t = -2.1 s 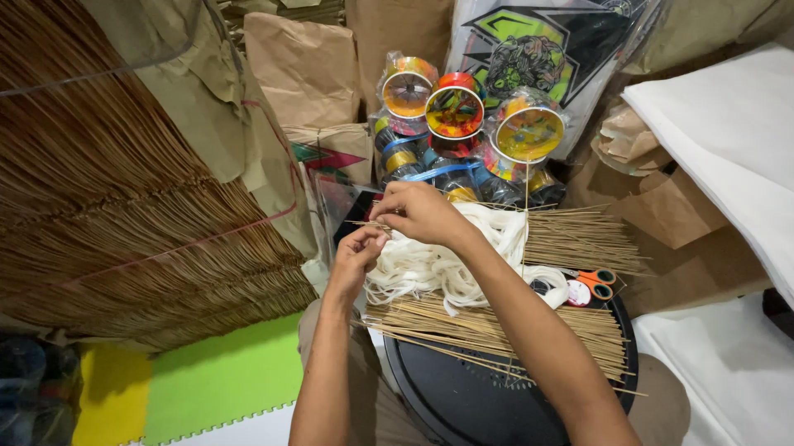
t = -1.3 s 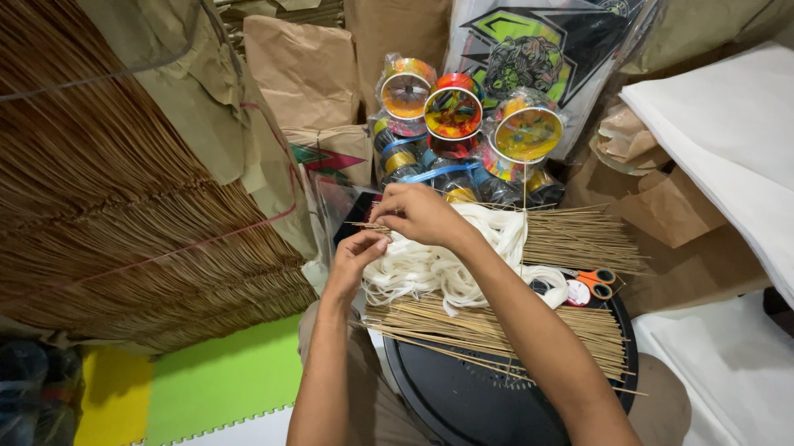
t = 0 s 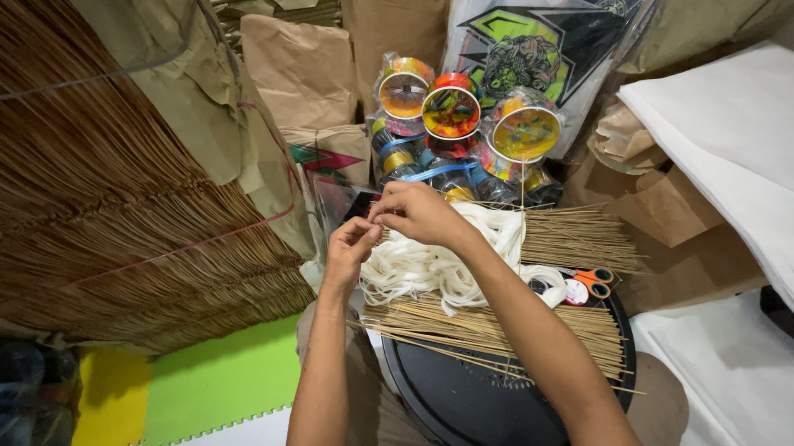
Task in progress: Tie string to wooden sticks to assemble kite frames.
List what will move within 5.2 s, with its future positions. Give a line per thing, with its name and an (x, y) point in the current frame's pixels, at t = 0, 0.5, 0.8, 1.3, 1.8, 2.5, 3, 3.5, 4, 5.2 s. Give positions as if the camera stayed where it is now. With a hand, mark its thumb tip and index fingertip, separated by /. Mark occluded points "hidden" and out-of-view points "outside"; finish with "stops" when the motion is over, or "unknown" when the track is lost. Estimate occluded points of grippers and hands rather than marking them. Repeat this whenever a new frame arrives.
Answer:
left hand: (377, 227)/(377, 229) (379, 231)/(379, 232) (379, 230)/(378, 230) (381, 232)/(380, 232) (382, 237)/(381, 239) (383, 241)/(383, 242) (384, 241)/(385, 239) (381, 238)/(381, 237) (385, 241)/(386, 241) (385, 247)/(386, 245)
right hand: (376, 221)/(368, 217) (376, 223)/(367, 220) (376, 224)/(366, 219) (377, 223)/(367, 220) (378, 225)/(369, 224) (382, 231)/(374, 228) (427, 176)/(411, 158) (502, 158)/(492, 147) (420, 212)/(410, 198) (376, 233)/(373, 231)

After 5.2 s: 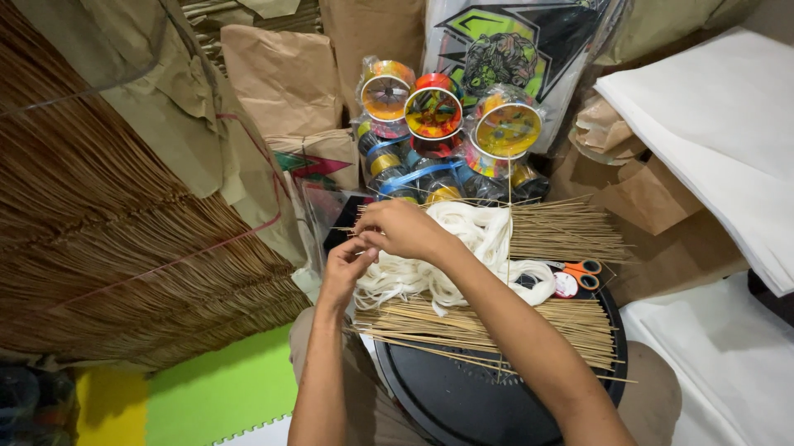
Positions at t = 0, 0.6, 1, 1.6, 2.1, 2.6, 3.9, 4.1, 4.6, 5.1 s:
left hand: (375, 250)/(376, 248) (378, 251)/(379, 249) (361, 237)/(353, 208) (368, 240)/(371, 239) (361, 237)/(359, 209) (366, 239)/(371, 242) (361, 234)/(367, 233) (363, 236)/(369, 236) (366, 239)/(371, 240) (368, 244)/(372, 244)

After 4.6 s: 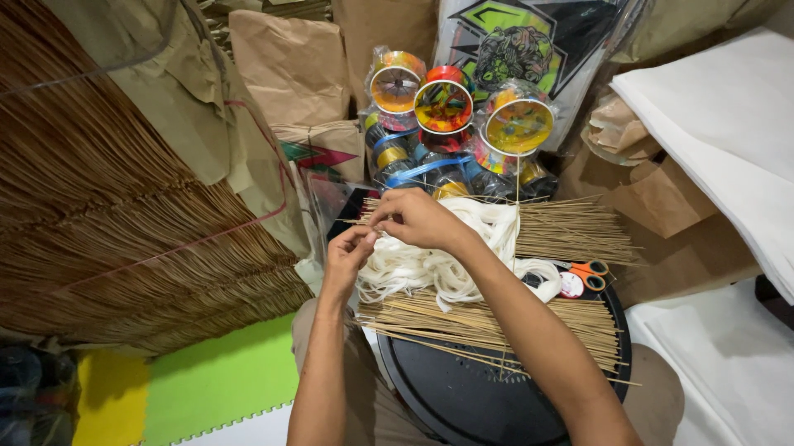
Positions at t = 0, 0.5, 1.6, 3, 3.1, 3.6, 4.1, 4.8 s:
left hand: (375, 234)/(379, 235) (376, 238)/(380, 239) (379, 242)/(382, 240) (381, 233)/(382, 231) (380, 232)/(382, 231) (379, 234)/(382, 235) (373, 233)/(378, 230) (369, 220)/(373, 218)

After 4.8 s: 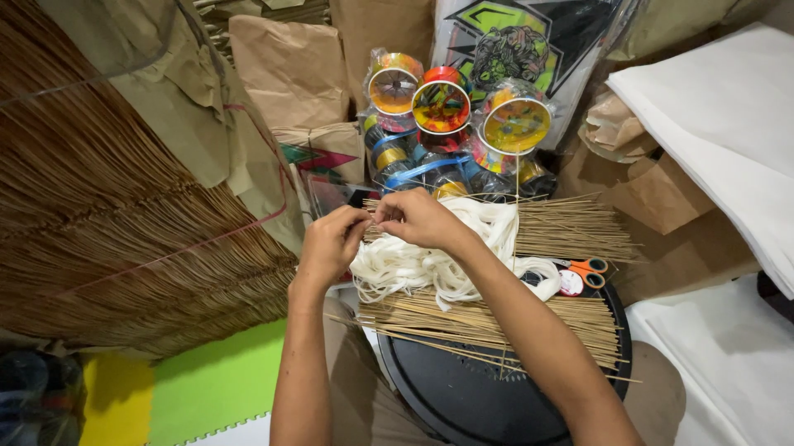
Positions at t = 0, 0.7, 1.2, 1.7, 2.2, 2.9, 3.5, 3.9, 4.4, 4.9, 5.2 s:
right hand: (380, 230)/(380, 224) (381, 222)/(379, 216) (381, 223)/(374, 206) (382, 221)/(377, 199) (382, 224)/(374, 200) (388, 223)/(378, 199) stops

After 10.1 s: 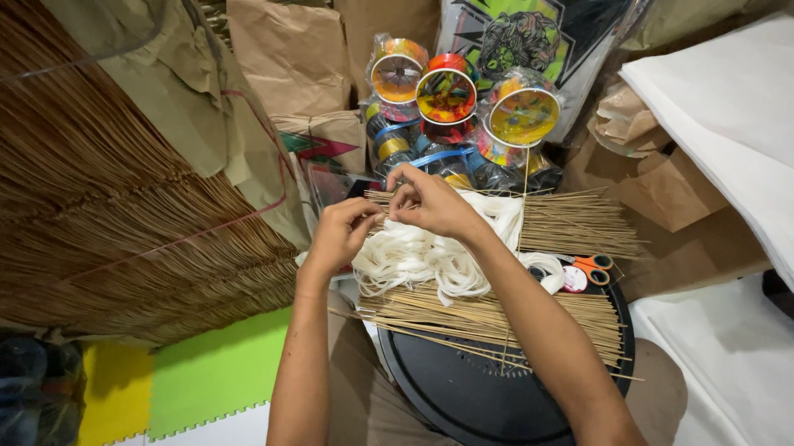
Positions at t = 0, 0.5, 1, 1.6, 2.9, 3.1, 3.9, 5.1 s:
crossed-stick kite frame with string: (524, 212) (526, 212) (527, 213) (534, 210) (528, 210) (531, 210) (536, 209) (543, 209)
right hand: (394, 222)/(389, 192) (395, 220)/(391, 190) (394, 220)/(391, 191) (391, 216)/(394, 188) (395, 216)/(395, 188) (399, 212)/(398, 184) (397, 212)/(394, 188) (544, 158)/(542, 147)

